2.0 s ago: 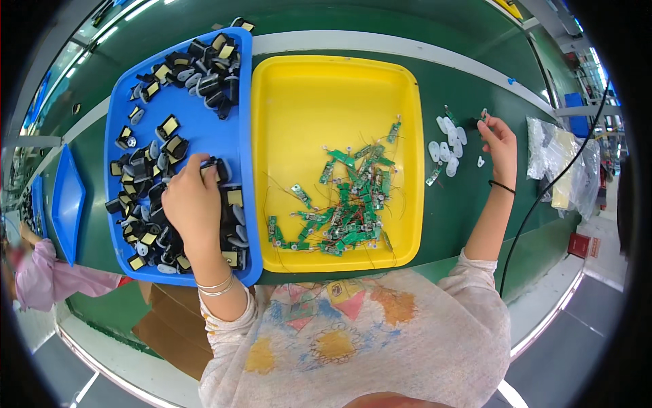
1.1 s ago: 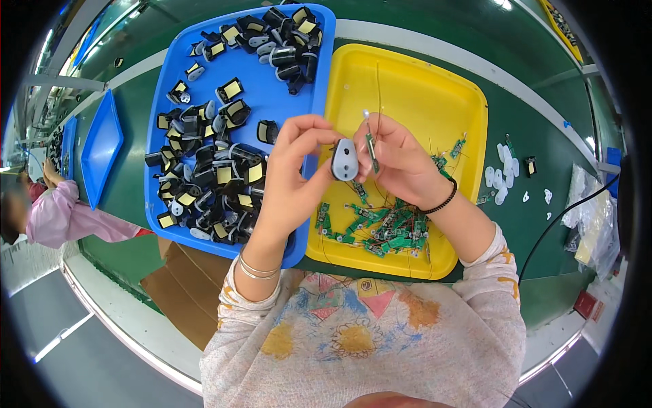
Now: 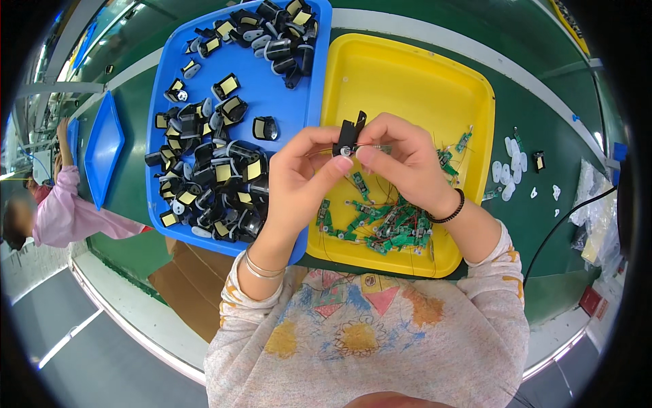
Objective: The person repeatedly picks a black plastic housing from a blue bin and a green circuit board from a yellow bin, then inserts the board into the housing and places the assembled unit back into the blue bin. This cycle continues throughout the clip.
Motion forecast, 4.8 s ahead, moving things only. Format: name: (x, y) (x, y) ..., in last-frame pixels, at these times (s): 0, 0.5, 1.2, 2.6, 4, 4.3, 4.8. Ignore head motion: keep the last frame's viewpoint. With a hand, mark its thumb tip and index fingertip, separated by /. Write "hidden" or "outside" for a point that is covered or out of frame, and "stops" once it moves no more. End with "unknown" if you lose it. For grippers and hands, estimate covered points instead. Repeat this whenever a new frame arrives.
black plastic housing with grey cap: (348, 137) (340, 138) (352, 142) (316, 158) (347, 158) (344, 153) (342, 150)
green circuit board with wire: (377, 149) (384, 154) (388, 172) (355, 164) (365, 156) (365, 154) (359, 152)
left hand: (354, 168)/(346, 136) (356, 167)/(338, 144) (348, 169)/(340, 147) (345, 172)/(333, 127) (353, 169)/(336, 124) stops
right hand: (359, 157)/(361, 151) (360, 160)/(369, 151) (361, 169)/(371, 165) (349, 176)/(347, 162) (364, 152)/(365, 146) stops

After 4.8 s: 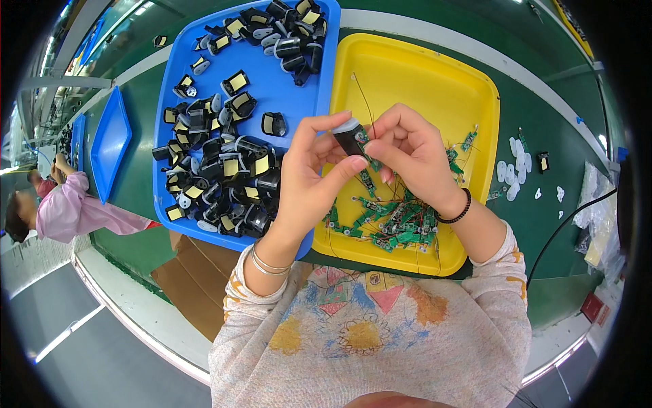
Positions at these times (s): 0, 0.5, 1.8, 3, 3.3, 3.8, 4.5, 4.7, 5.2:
black plastic housing with grey cap: (351, 139) (351, 135) (325, 143) outside stops
green circuit board with wire: (367, 147) (355, 152) (345, 157) hidden hidden hidden hidden hidden hidden
black plastic housing with grey cap: (274, 123) (274, 123) (274, 123) (293, 117) (319, 119) (334, 123) (364, 140) (365, 140) (366, 145)
green circuit board with wire: (368, 182) (368, 182) (368, 182) (368, 182) (361, 185) (387, 141) (401, 162) (403, 165) (391, 168)
left hand: (363, 162)/(344, 116) (351, 160)/(346, 118) (360, 162)/(358, 114) (296, 127)/(287, 95) (330, 135)/(311, 102) (341, 146)/(331, 123) (371, 177)/(358, 151) (371, 179)/(357, 153) (360, 174)/(355, 155)
right hand: (368, 147)/(373, 140) (361, 161)/(373, 160) (358, 170)/(360, 164) (378, 161)/(377, 142) (368, 190)/(373, 174) (381, 166)/(378, 151) (383, 172)/(408, 155) (379, 172)/(404, 157) (372, 180)/(387, 160)

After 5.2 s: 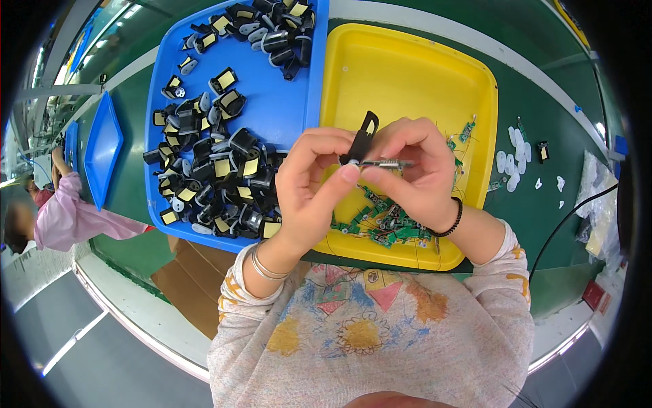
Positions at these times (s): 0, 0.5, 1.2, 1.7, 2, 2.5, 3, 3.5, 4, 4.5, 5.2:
black plastic housing with grey cap: (361, 140) (356, 138) (344, 144) (335, 146) (326, 148) (340, 144) (345, 143) (346, 139) (338, 147) outside outside
green circuit board with wire: (387, 163) (383, 157) (358, 169) (361, 159) (360, 157) (364, 148) (359, 150) (355, 154) (352, 161) hidden hidden
black plastic housing with grey cap: (231, 103) (231, 103) (231, 103) (231, 103) (231, 103) (231, 103) (231, 103) (231, 103) (231, 103) (243, 105) (263, 110)
left hand: (355, 171)/(349, 150) (349, 163)/(349, 147) (345, 172)/(337, 152) (345, 161)/(324, 124) (338, 154)/(318, 112) (352, 160)/(335, 115) (352, 162)/(341, 116) (353, 164)/(348, 119) (346, 166)/(348, 124) (256, 102)/(233, 88) (286, 120)/(259, 108)
right hand: (368, 176)/(384, 155) (366, 169)/(374, 148) (366, 176)/(367, 159) (366, 170)/(359, 155) (370, 163)/(363, 150) (374, 159)/(368, 141) (370, 163)/(366, 150) (367, 167)/(370, 160) (366, 169)/(369, 163) (397, 5)/(398, 0) (409, 153)/(416, 137)

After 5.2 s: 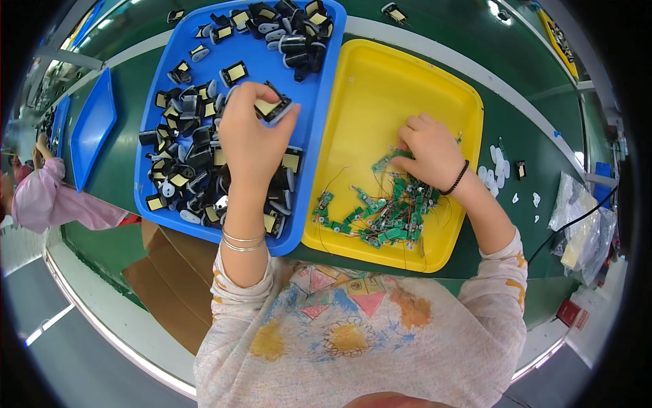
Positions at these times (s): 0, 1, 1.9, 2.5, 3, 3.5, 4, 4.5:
black plastic housing with grey cap: (272, 104) (357, 116) (367, 126) (356, 126) (342, 134) (345, 134) (351, 128) (356, 133)
green circuit board with wire: (401, 155) (394, 152) (379, 157) (357, 154) (348, 155) (352, 158) (364, 151) (368, 146)
left hand: (291, 117)/(269, 102) (352, 157)/(347, 130) (349, 161)/(347, 142) (356, 167)/(335, 144) (341, 167)/(317, 159) (347, 171)/(320, 156) (342, 150)/(328, 117) (342, 152)/(341, 119)
right hand: (399, 161)/(406, 147) (366, 150)/(379, 143) (358, 165)/(367, 155) (359, 161)/(357, 153) (357, 163)/(355, 153) (358, 169)/(357, 156) (365, 164)/(364, 153) (368, 158)/(368, 144)

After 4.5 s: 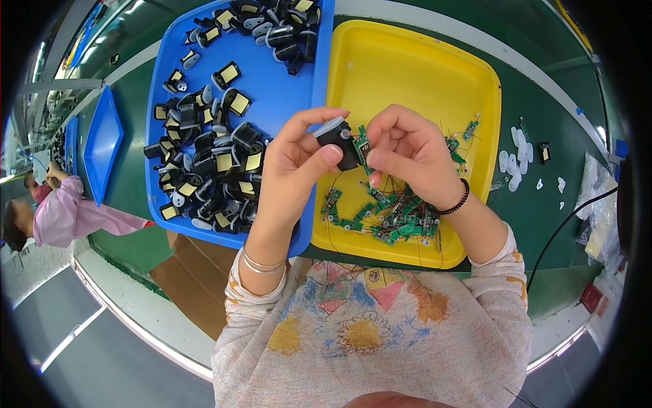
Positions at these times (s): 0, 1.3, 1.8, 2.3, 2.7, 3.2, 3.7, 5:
black plastic housing with grey cap: (338, 143) (356, 144) (332, 147) (300, 157) outside outside hidden hidden
green circuit board with wire: (363, 149) (354, 157) (347, 164) hidden hidden hidden hidden hidden
black plastic housing with grey cap: (236, 102) (236, 102) (236, 102) (236, 102) (235, 100) (292, 104) (329, 116) (357, 126)
left hand: (341, 153)/(338, 115) (344, 162)/(346, 112) (367, 170)/(352, 104) (368, 166)/(352, 123) (258, 101)/(241, 103) (299, 129)/(285, 107) (329, 135)/(318, 126) (359, 164)/(347, 133)
right hand: (369, 158)/(369, 142) (365, 165)/(372, 157) (363, 174)/(366, 165) (357, 171)/(357, 158) outside (393, 132)/(379, 119) (390, 158)/(385, 147) (377, 153)/(379, 139)

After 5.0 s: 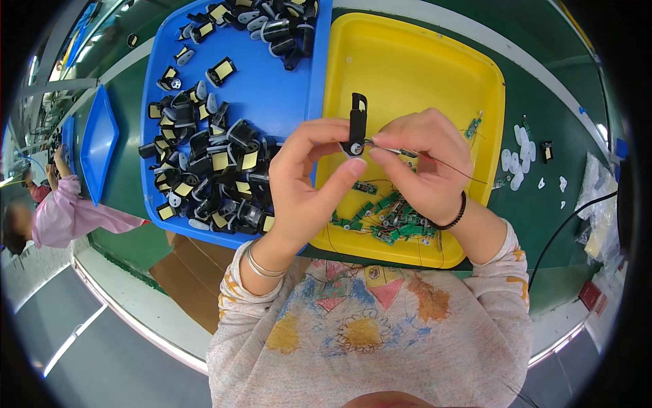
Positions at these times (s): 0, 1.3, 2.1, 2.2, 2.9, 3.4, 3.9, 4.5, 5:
black plastic housing with grey cap: (357, 125) (350, 138) (330, 134) (336, 131) (332, 140) (348, 141) stops
green circuit board with wire: (401, 152) (367, 166) (360, 163) (364, 160) (365, 149) (375, 142) (366, 147) (355, 161) (358, 159)
left hand: (359, 164)/(346, 132) (339, 164)/(338, 143) (336, 165)/(322, 148) (340, 158)/(329, 142) (322, 141)/(308, 111) (344, 156)/(330, 117) (349, 159)/(336, 119) (350, 165)/(344, 117) (339, 163)/(342, 121)
right hand: (377, 153)/(379, 139) (365, 174)/(362, 155) (364, 172)/(365, 157) (365, 171)/(367, 154) (366, 157)/(364, 144) (374, 152)/(373, 136) (372, 162)/(367, 152) (362, 170)/(371, 162) (364, 178)/(371, 171)

